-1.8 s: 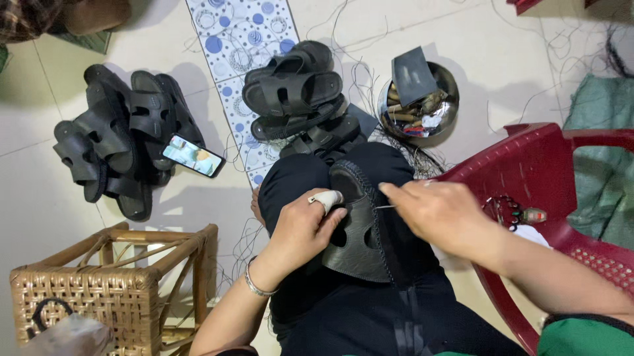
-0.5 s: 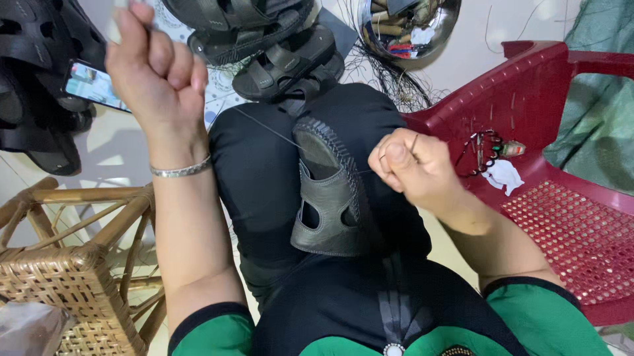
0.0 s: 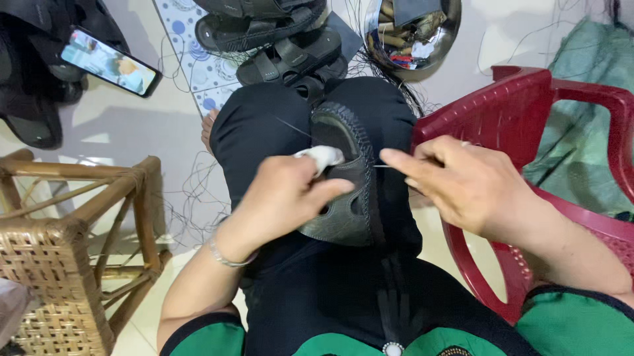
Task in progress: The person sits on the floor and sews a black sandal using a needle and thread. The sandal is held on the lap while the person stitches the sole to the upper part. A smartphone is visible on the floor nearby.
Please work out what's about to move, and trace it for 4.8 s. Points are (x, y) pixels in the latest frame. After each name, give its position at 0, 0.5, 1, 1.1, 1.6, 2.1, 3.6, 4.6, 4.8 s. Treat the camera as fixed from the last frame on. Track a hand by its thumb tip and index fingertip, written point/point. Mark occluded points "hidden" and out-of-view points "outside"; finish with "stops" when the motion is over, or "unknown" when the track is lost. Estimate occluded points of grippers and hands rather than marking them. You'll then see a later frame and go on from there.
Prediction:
black sandal: (342, 178) (346, 174) (342, 178) (339, 179) (343, 176) (342, 175) (342, 175) (420, 201) (410, 221)
stitching awl: (411, 166) (416, 159) (379, 161) (383, 167) (378, 167) (449, 175) (553, 164) hidden hidden
black sewing thread: (295, 129) (295, 129) (303, 127) (333, 155) (349, 157) (389, 164) (292, 136) hidden hidden
left hand: (344, 183)/(319, 172) (358, 181)/(321, 185) (339, 168)/(336, 163) (319, 129)/(314, 126) (346, 158)/(331, 163) (295, 132)/(293, 106) (271, 205)/(269, 193) (286, 246)/(286, 243) (273, 238)/(272, 234)
right hand: (417, 184)/(392, 152) (405, 201)/(379, 154) (377, 172)/(382, 161) (376, 171)/(382, 157) (367, 171)/(370, 157) (401, 177)/(426, 181) (575, 135)/(587, 121) (444, 172)/(447, 113) (441, 188)/(435, 125)

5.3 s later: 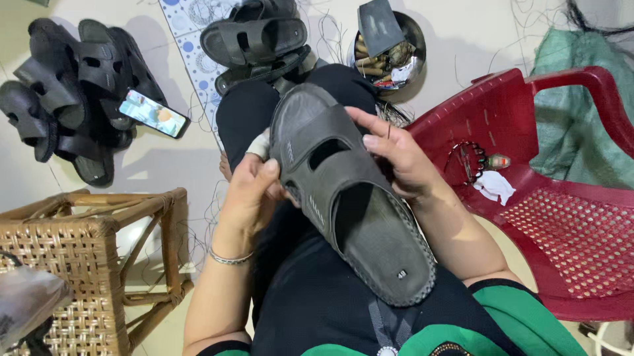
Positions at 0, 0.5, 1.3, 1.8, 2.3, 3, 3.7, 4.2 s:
black sandal: (349, 193) (349, 185) (322, 148) (317, 142) (310, 140) (314, 147) (316, 146) (317, 143)
stitching awl: hidden hidden (354, 168) (387, 141) (373, 116) (453, 78) (379, 131) (375, 119)
black sewing thread: hidden hidden hidden (347, 132) (335, 120) (260, 131) hidden hidden
left hand: (277, 162)/(276, 135) (277, 165)/(286, 162) (109, 217)/(126, 235) (289, 155)/(274, 139) (307, 126)/(296, 90) (178, 127)/(177, 123) (326, 111)/(320, 80) (330, 105)/(319, 87)
right hand: (364, 141)/(349, 111) (360, 136)/(341, 127) (337, 162)/(354, 128) (356, 134)/(352, 142) (358, 105)/(349, 129) (435, 83)/(448, 51) (390, 148)/(348, 131) (381, 129)/(344, 119)

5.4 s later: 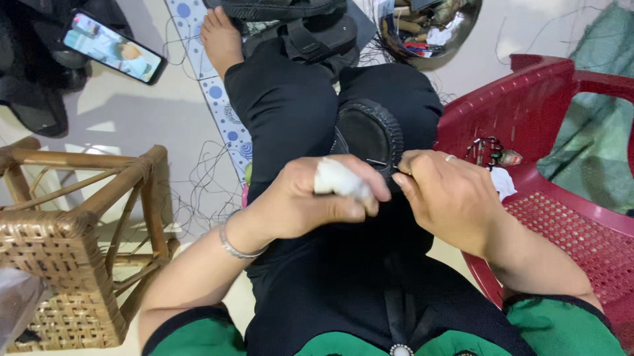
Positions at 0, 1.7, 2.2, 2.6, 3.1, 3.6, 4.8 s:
black sandal: (365, 153) (361, 171) (352, 172) (351, 169) (351, 169) (351, 169) (359, 164)
stitching awl: (404, 171) (450, 187) outside (417, 187) (466, 144) (475, 160) (398, 157)
black sewing thread: hidden (410, 183) (393, 164) (362, 138) (315, 117) (297, 144) (370, 159)
left hand: (368, 210)/(376, 197) (333, 172)/(334, 154) (314, 201)/(286, 216) (328, 52)/(330, 78) outside (124, 79)/(127, 98) (354, 172)/(335, 163)
right hand: (398, 175)/(411, 173) (433, 191)/(417, 184) outside (402, 186)/(396, 167) (451, 129)/(433, 153) (462, 169)/(457, 126) (397, 165)/(401, 155)

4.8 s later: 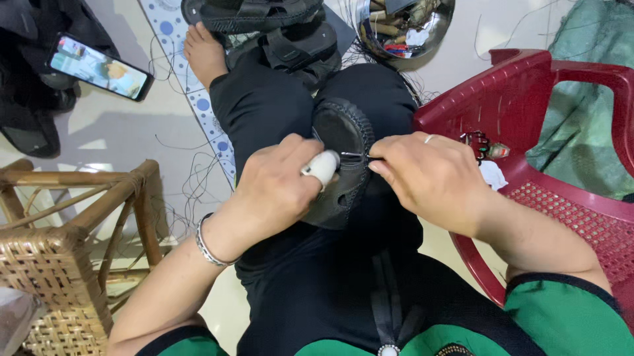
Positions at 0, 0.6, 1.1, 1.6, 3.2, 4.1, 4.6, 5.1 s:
stitching awl: (374, 156) (376, 157) (373, 154) (375, 153) (585, 99) (441, 161) (413, 153) (419, 148)
black sewing thread: (347, 160) (347, 163) (349, 156) (352, 157) (382, 164) (327, 162) (300, 161) (344, 149)
left hand: (332, 173)/(314, 166) (328, 173)/(309, 187) (332, 176)/(321, 186) (344, 167)/(352, 141) (297, 197)/(289, 201) (383, 187)/(367, 129) (201, 124)/(190, 114) (362, 129)/(342, 110)
right hand: (374, 164)/(378, 155) (375, 161)/(378, 157) (370, 156)/(374, 153) (378, 161)/(372, 134) (568, 72)/(560, 74) (405, 155)/(391, 153) (409, 168)/(378, 154) (424, 151)/(378, 143)

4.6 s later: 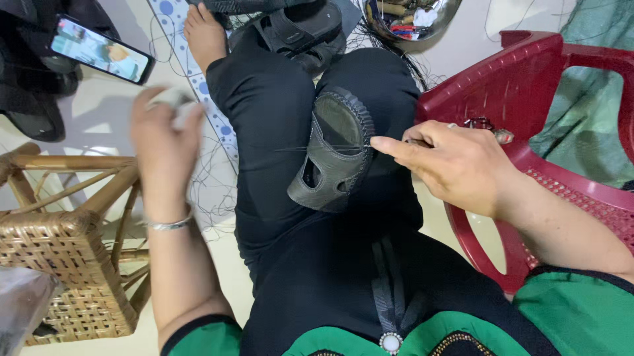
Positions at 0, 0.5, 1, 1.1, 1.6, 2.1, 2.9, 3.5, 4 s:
black sandal: (334, 151) (339, 149) (338, 149) (345, 145) (346, 144) (346, 134) (344, 142) (347, 150) (349, 149)
stitching awl: (416, 144) (422, 141) (385, 137) (385, 137) (384, 136) (381, 135) (379, 137) (384, 138) (449, 135)
black sewing thread: (302, 148) (347, 141) (347, 141) (349, 141) (355, 141) (356, 140) (348, 146) (354, 145) (387, 147)
left hand: (204, 110)/(192, 100) (366, 121)/(346, 100) (359, 130)/(346, 84) (355, 157)/(329, 124) (359, 163)/(337, 146) (353, 157)/(329, 169) (356, 177)/(336, 184) (342, 149)/(342, 126) (363, 148)/(364, 92)
right hand: (411, 159)/(381, 145) (427, 143)/(382, 135) (379, 142)/(383, 126) (380, 144)/(383, 127) (381, 143)/(383, 128) (378, 142)/(378, 125) (377, 144)/(377, 126) (377, 143)/(369, 118) (418, 140)/(409, 140)

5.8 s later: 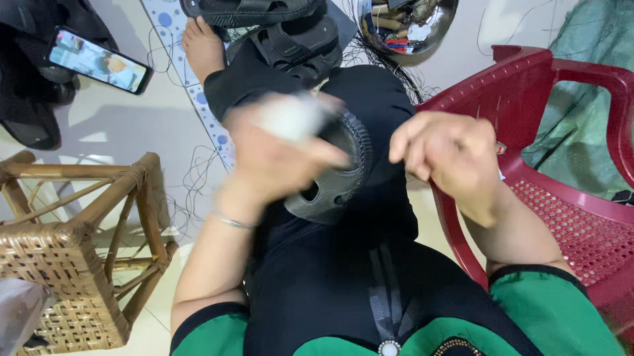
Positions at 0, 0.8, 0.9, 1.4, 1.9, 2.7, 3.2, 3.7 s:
black sandal: (332, 168) (334, 169) (335, 169) (332, 162) (346, 166) (346, 164) (350, 169) (351, 161)
stitching awl: (451, 150) (416, 153) (417, 154) (375, 146) (381, 151) (380, 154) (479, 152) (425, 186)
black sewing thread: (374, 161) (340, 157) (340, 157) (340, 157) (345, 157) (352, 158) (397, 156) hidden
left hand: (319, 152)/(303, 130) (346, 142)/(353, 100) (357, 144)/(372, 108) (358, 130)/(362, 98) (355, 175)/(331, 186) (344, 156)/(341, 146) (346, 149)/(348, 105) (352, 192)/(340, 148)
right hand: (425, 134)/(409, 167) (415, 167)/(380, 156) (423, 165)/(380, 155) (376, 150)/(382, 145) (378, 155)/(387, 148) (379, 156)/(370, 138) (457, 166)/(439, 123) (390, 191)/(372, 179)

